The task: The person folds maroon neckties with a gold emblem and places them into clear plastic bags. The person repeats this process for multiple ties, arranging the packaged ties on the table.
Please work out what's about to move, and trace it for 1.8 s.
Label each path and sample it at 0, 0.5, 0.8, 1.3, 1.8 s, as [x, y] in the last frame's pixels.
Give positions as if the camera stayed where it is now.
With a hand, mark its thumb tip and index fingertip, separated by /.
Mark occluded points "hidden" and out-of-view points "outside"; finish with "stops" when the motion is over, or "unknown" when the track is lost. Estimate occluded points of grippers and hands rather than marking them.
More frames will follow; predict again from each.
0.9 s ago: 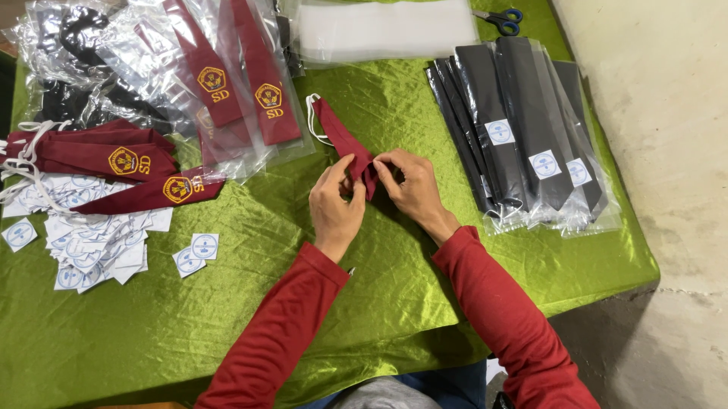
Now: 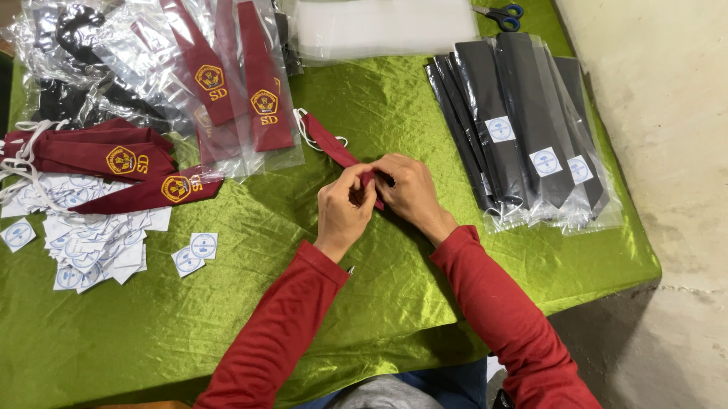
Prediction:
maroon necktie with white elastic loop: [345, 158] [345, 156] [346, 154] [359, 153] [355, 153]
left hand: [369, 182]/[372, 168] [355, 170]/[341, 144] [352, 162]/[337, 139] [360, 164]/[348, 138] [355, 160]/[345, 134]

